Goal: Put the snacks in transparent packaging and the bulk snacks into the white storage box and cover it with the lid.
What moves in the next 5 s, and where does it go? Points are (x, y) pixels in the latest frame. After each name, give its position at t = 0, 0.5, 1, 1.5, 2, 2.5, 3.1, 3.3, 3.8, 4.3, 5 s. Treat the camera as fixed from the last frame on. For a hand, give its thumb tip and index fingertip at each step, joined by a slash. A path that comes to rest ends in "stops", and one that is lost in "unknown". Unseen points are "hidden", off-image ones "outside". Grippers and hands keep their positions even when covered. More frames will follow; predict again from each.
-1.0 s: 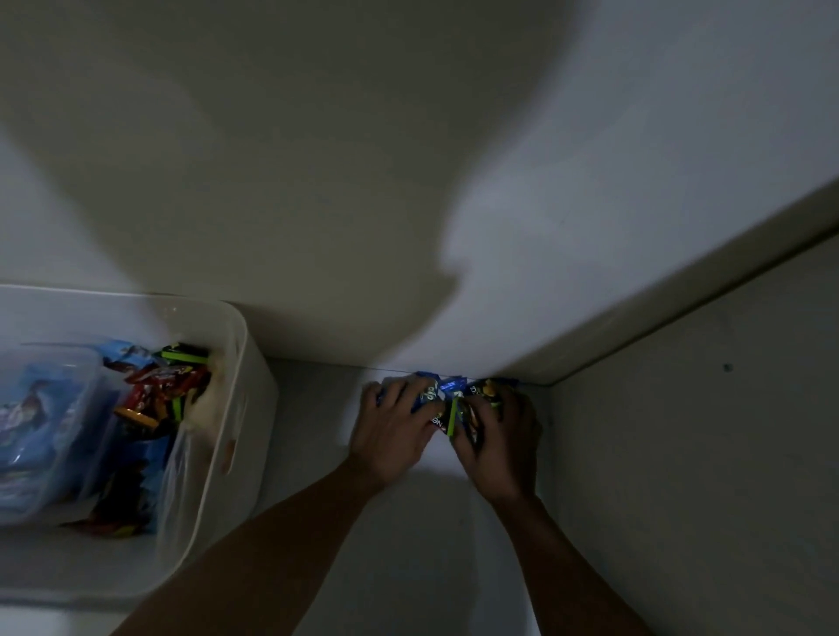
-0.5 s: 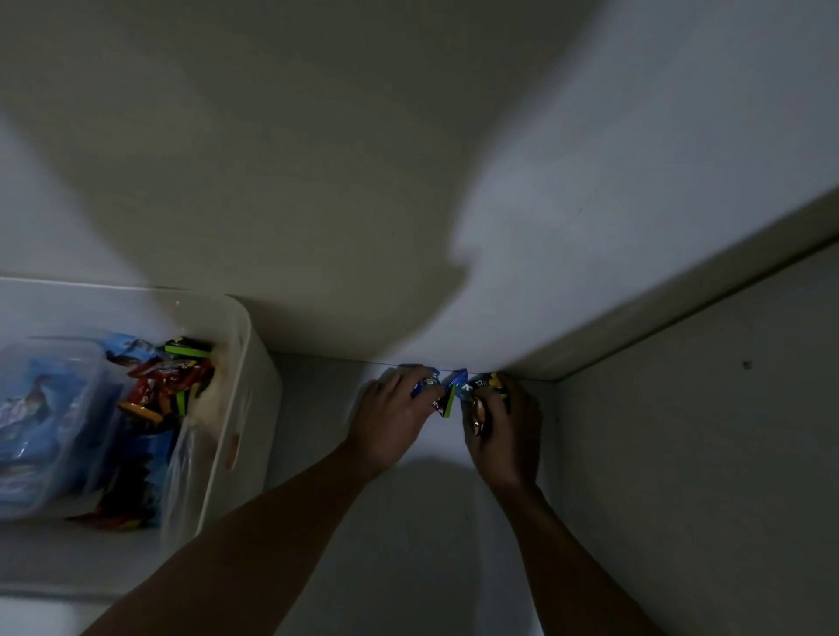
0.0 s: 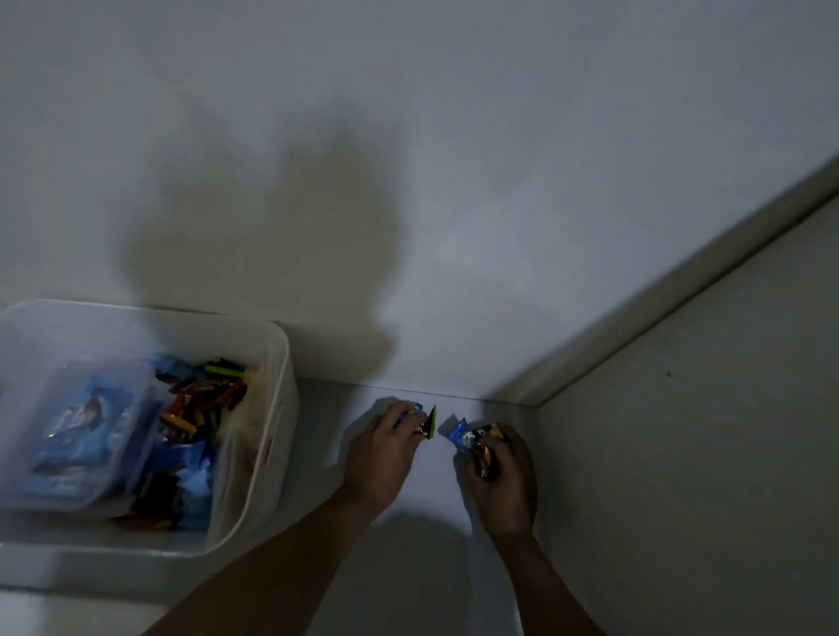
handful of snack packets, black and green: (422, 420) (314, 371) (134, 412) hidden hidden hidden hidden hidden hidden hidden hidden
handful of snack packets, blue and dark gold: (477, 442) (425, 361) (138, 356) hidden hidden hidden hidden hidden hidden hidden hidden
white storage box lid: (79, 616) (79, 616) (79, 616) (79, 616) (79, 616) (79, 616) (124, 630) (126, 628) (143, 583) (185, 410) (217, 381)
left hand: (418, 432)/(421, 419) (318, 383)/(317, 355) (134, 416)/(141, 407) (170, 428)/(194, 423) (67, 470)/(81, 449) outside outside outside outside outside outside
right hand: (472, 457)/(475, 441) (408, 381)/(426, 357) (108, 362)/(152, 383) (142, 331)/(161, 366) (87, 425)/(106, 436) outside outside outside outside outside (169, 509)/(232, 483)

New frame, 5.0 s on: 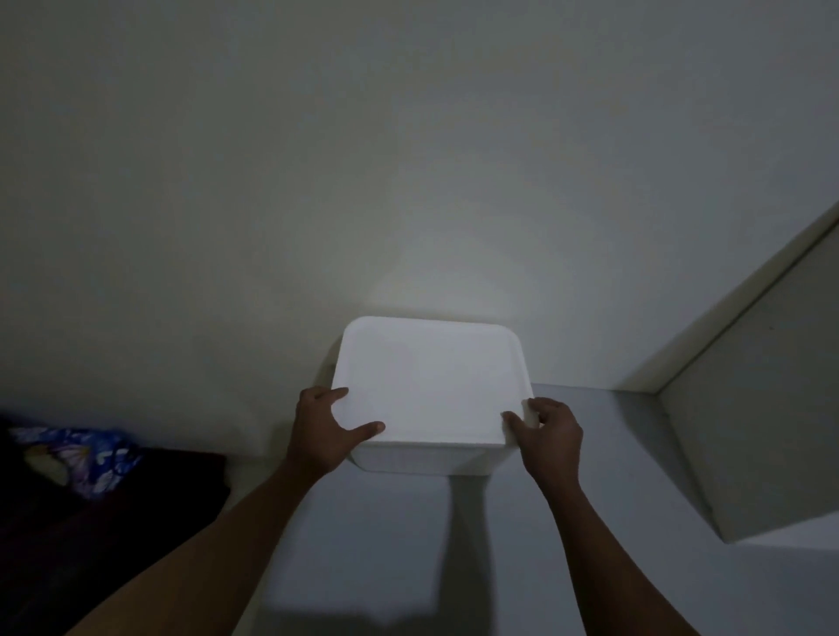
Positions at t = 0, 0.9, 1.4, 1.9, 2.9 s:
left hand: (381, 426)/(344, 389) (379, 416)/(343, 390) (390, 396)/(342, 365) (392, 370)/(360, 338) (409, 383)/(387, 363)
right hand: (507, 412)/(530, 402) (525, 412)/(532, 405) (523, 409)/(529, 403) (508, 379)/(517, 360) (477, 390)/(480, 382)

